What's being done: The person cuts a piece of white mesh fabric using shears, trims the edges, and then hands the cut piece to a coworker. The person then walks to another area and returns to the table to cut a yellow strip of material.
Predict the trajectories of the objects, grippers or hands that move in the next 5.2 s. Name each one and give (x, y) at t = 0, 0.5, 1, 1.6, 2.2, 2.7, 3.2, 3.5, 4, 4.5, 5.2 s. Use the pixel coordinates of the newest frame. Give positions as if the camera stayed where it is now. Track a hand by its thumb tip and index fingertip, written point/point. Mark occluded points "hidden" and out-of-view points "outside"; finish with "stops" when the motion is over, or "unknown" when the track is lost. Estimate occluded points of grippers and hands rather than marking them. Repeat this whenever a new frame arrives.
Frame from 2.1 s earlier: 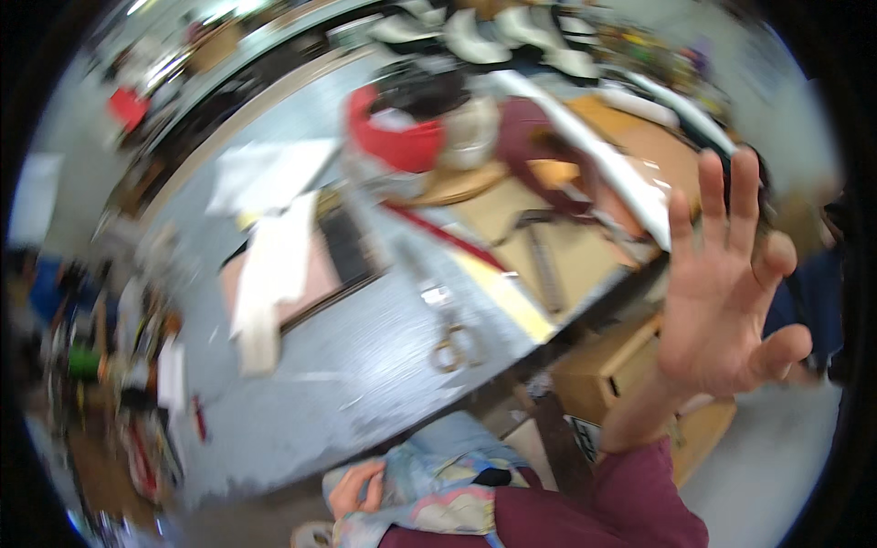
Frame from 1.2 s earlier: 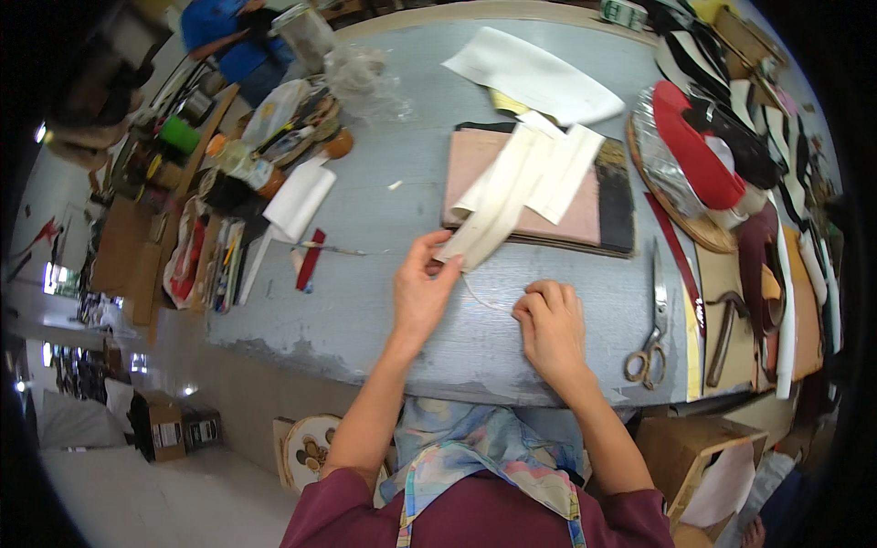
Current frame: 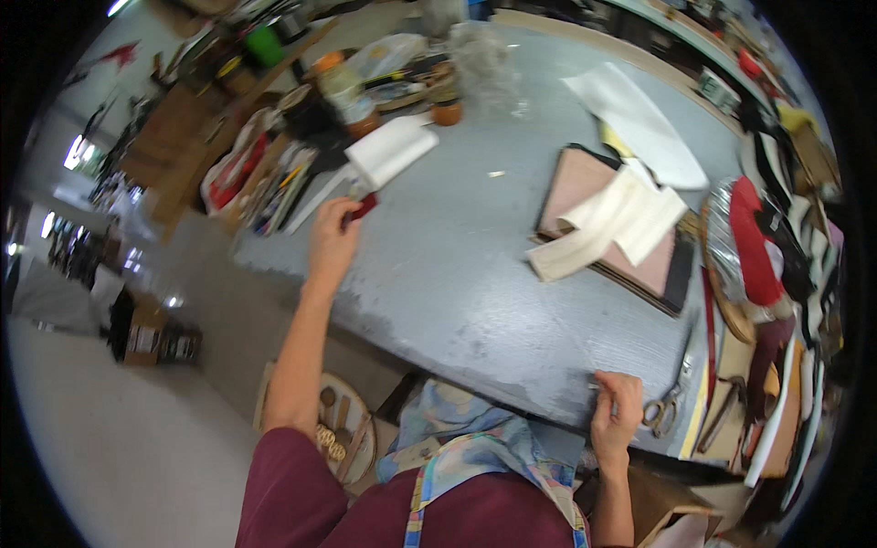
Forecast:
yellow strip of material: (696, 414) (696, 414) (696, 414) (696, 414) (696, 414) (679, 409) (716, 424) (591, 364) (571, 345) (560, 364) (544, 373)
thin white fabric trimming: (592, 377) (663, 372) (672, 374) (672, 374) (672, 374) (672, 374) (672, 374) (672, 374) (651, 382) (664, 391) hidden
short dark red leather strip: (363, 207) (354, 218) (528, 336) (712, 340) (704, 320) (705, 346) (688, 345) (702, 342) (702, 354) stops
long dark red leather strip: (710, 336) (710, 336) (710, 336) (710, 336) (709, 310) (709, 326) (691, 315) (702, 319) (701, 339) stops
pen with blue cap: (371, 198) (351, 193) (503, 284) (386, 209) stops
left hand: (353, 223)/(355, 205) (352, 219)/(348, 198) (481, 311)/(485, 285) (453, 252)/(462, 233) (677, 422)/(693, 414) (675, 412)/(684, 410) (701, 421)/(710, 405) (590, 369)/(596, 346) (564, 367)/(574, 360) (551, 430)/(576, 419) (529, 422)/(544, 390)
right hand: (609, 387)/(604, 376) (700, 386)/(706, 369) (535, 324)/(544, 297) (721, 358)/(726, 347) (704, 345)/(714, 336) (710, 368)/(719, 355) (697, 366)/(705, 351) (715, 368)/(725, 357) (664, 408)/(678, 402) (676, 392)/(679, 387) (658, 420)/(668, 418)

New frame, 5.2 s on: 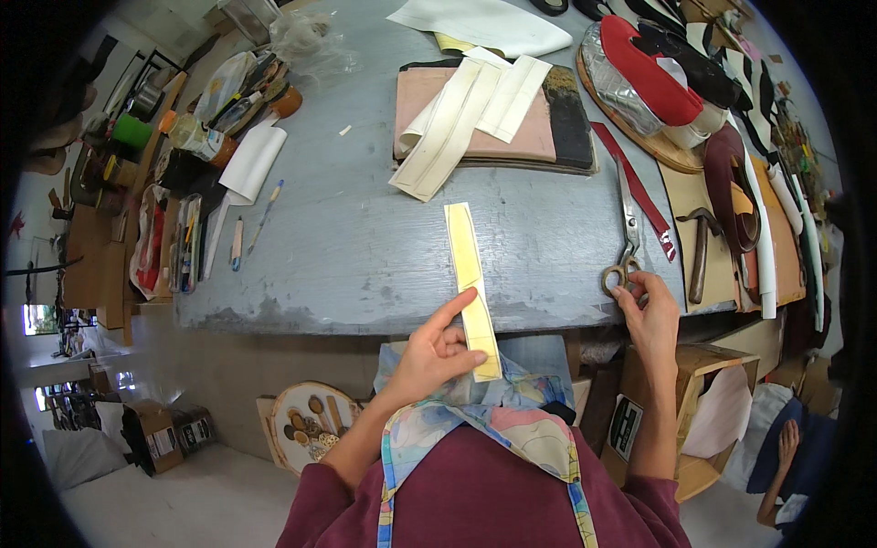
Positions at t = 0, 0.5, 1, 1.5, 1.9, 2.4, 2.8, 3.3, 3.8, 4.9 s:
metal shears with brass handles: (630, 236) (629, 253) (531, 336) (541, 319) (539, 312) (543, 315) (596, 275) (592, 244) (599, 258) (599, 258)
yellow strip of material: (471, 289) (521, 255) (515, 221) (528, 233) (527, 236) (529, 238) (486, 219) stops
left hand: (476, 344)/(478, 306) (515, 260)/(519, 225) (504, 219)/(499, 199) (513, 236)/(505, 214) (514, 242)/(503, 219) (516, 244)/(504, 224) (507, 248)/(485, 210) (525, 226)/(527, 199) (551, 354)/(561, 339) (543, 398)/(546, 374)
right hand: (625, 287)/(636, 281) (628, 299)/(626, 296) (530, 397)/(551, 400) (526, 372)/(543, 383) (521, 366)/(547, 381) (524, 363)/(554, 382) (573, 323)/(609, 340) (581, 298)/(593, 278) (545, 385)/(542, 359) (521, 395)/(507, 377)

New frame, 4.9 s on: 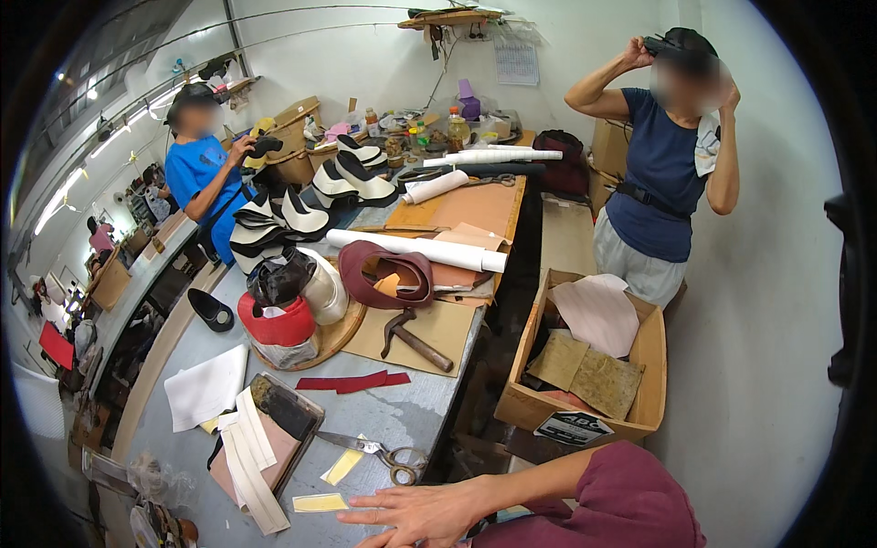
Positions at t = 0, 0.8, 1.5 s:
left hand: outside/(407, 535) (408, 547)/(399, 533) outside/(386, 537)
right hand: outside outside (422, 536)/(387, 540)

